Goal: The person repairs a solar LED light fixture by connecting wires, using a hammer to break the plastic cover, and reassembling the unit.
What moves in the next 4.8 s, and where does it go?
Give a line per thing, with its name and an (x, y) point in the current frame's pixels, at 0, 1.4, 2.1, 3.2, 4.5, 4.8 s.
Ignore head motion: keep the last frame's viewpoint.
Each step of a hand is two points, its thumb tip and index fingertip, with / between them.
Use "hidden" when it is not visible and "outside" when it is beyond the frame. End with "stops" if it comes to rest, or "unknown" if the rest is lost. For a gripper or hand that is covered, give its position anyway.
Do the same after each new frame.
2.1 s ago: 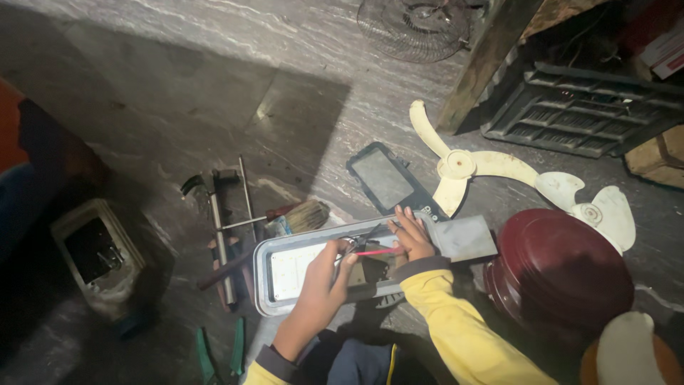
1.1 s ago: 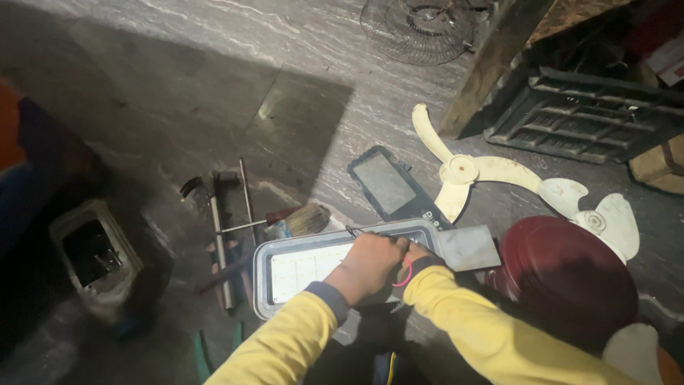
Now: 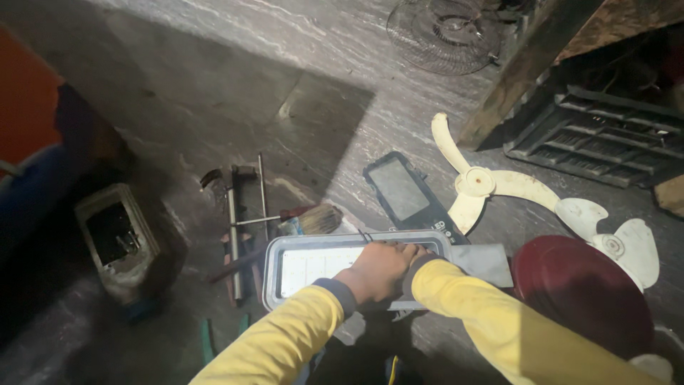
grey LED lamp housing: (353, 269) (382, 268) (377, 273) (377, 306) (369, 316) (369, 316)
grey LED driver with red and black wires: hidden hidden hidden (410, 296) (389, 301) (399, 299)
left hand: (398, 286)/(411, 256) (439, 261)/(436, 259) (424, 271)/(426, 268) (391, 324)/(405, 304) (364, 334)/(381, 323) (374, 329)/(392, 316)
right hand: (394, 281)/(406, 251) (430, 278)/(440, 264) (437, 275)/(443, 265) (425, 305)/(426, 299) (410, 317)/(404, 306) (406, 316)/(404, 306)

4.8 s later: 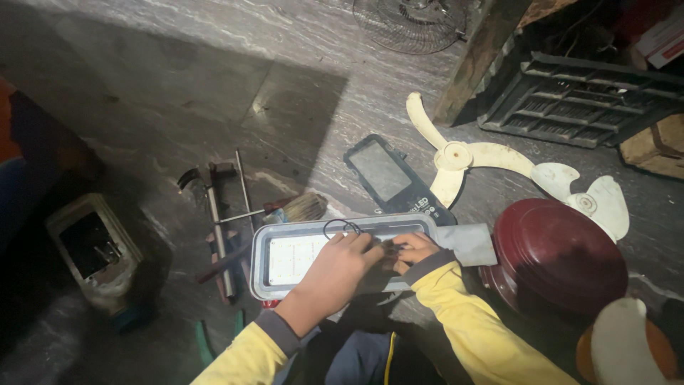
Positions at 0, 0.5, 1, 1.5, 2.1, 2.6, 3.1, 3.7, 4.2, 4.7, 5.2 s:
grey LED lamp housing: (358, 256) (358, 256) (352, 256) (347, 258) stops
grey LED driver with red and black wires: (387, 251) (392, 258) (387, 257) (383, 251) (373, 249) stops
left hand: (364, 270)/(380, 257) (363, 291)/(382, 275) (362, 250)/(365, 240) (385, 263)/(388, 256) (376, 290)/(403, 256) (311, 288)/(328, 240) (305, 271)/(312, 245) (339, 274)/(344, 265) (349, 256)/(350, 262) (345, 277)/(354, 261) (354, 282)/(360, 251)
right hand: (395, 265)/(392, 257) (402, 246)/(391, 234) (427, 217)/(410, 208) (454, 203)/(410, 203) (435, 205)/(409, 203) (423, 215)/(409, 206) (425, 215)/(410, 208) (444, 205)/(414, 205) (441, 205)/(411, 205) stops

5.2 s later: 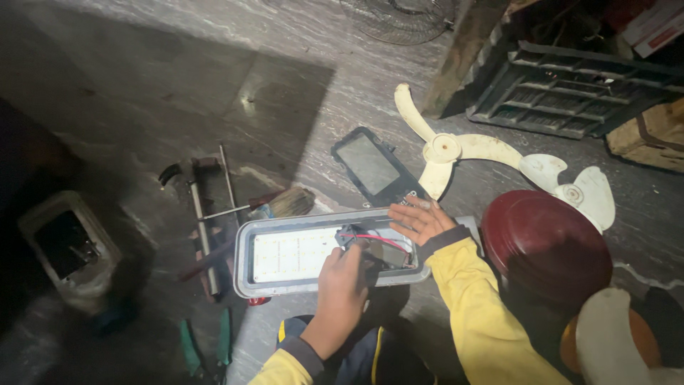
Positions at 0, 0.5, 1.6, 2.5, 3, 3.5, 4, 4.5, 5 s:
grey LED lamp housing: (346, 251) (349, 250) (348, 249) (355, 250) (343, 243) (318, 222) (360, 239) (348, 262) (348, 262)
clear lamp cover with label: (377, 171) (377, 171) (377, 171) (377, 171) (384, 176) (379, 173) (361, 167) (353, 164) (342, 227)
left hand: (356, 277)/(361, 246) (353, 257)/(358, 224) (388, 284)/(388, 276) (404, 164)/(389, 152) (419, 198)/(432, 193) (416, 196)/(421, 187) (389, 175)/(398, 169) (350, 188)/(366, 162) (365, 263)/(384, 236)
right hand: (436, 201)/(409, 199) (398, 238)/(397, 235) (433, 205)/(412, 205) (382, 216)/(383, 214) (403, 211)/(404, 227) (392, 201)/(394, 213) (423, 191)/(398, 213) (458, 175)/(408, 175) (421, 204)/(394, 203)

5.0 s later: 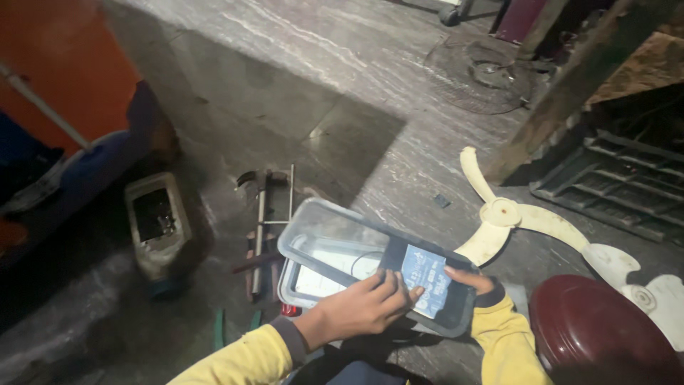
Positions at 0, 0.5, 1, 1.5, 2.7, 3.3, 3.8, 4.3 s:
paintbrush with red handle: (262, 260) (262, 260) (269, 260) (264, 229) (299, 193) (269, 197) (259, 203) (285, 243)
left hand: (392, 307)/(417, 284) (394, 327)/(410, 294) (249, 227)/(210, 242) (225, 203)/(206, 199) (305, 177)/(287, 181) (285, 199)/(272, 188) (269, 200)/(259, 198) (288, 256)/(295, 238)
right hand: (462, 266)/(433, 258) (448, 273)/(426, 244) (434, 255)/(426, 234) (432, 257)/(423, 237) (438, 255)/(429, 231) (436, 254)/(427, 232) stops

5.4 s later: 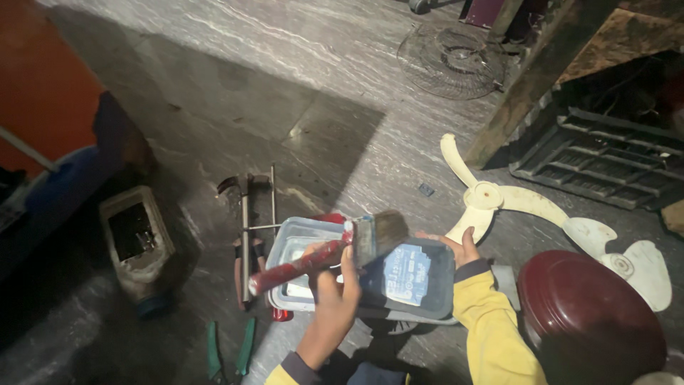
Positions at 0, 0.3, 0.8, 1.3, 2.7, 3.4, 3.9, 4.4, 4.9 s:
clear lamp cover with label: (361, 268) (359, 271) (356, 262) (360, 259) (362, 258) (361, 258) (363, 260) (351, 259) (350, 253)
paintbrush with red handle: (337, 251) (337, 276) (239, 309) (242, 292) (263, 224) (289, 234) (281, 233) (315, 235) (364, 285)
left hand: (349, 269)/(345, 256) (339, 276)/(331, 269) (255, 300)/(233, 300) (259, 285)/(246, 281) (271, 225)/(270, 224) (304, 240)/(293, 238) (295, 230)/(284, 227) (324, 227)/(305, 222) (366, 271)/(350, 258)
right hand: (473, 225)/(420, 234) (463, 227)/(415, 239) (426, 246)/(414, 235) (428, 245)/(414, 234) (423, 243)/(410, 231) (421, 241)/(407, 229) (416, 243)/(403, 232) (409, 247)/(399, 230) (410, 245)/(397, 232)

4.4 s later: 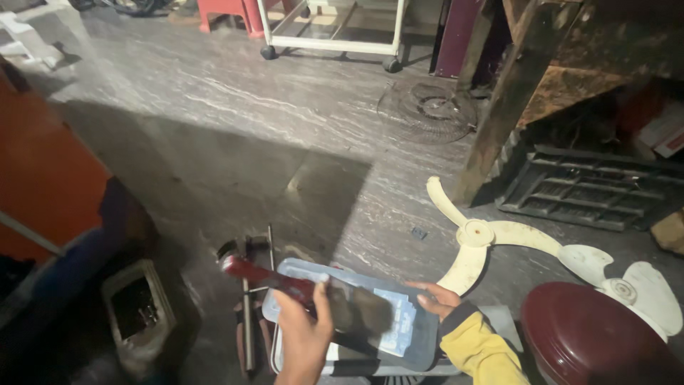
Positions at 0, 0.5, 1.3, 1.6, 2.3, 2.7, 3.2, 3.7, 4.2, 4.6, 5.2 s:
paintbrush with red handle: (312, 294) (366, 342) (325, 301) (301, 304) (227, 306) (356, 346) (322, 354) (239, 331) (265, 339) (321, 318) (305, 312)
left hand: (320, 285)/(301, 281) (367, 327)/(350, 314) (334, 292)/(315, 282) (284, 295)/(293, 290) (247, 293)/(234, 302) (368, 338)/(346, 331) (321, 339)/(317, 326) (262, 320)/(253, 329) (281, 323)/(264, 325) (339, 312)/(332, 316) (323, 301)/(310, 307)

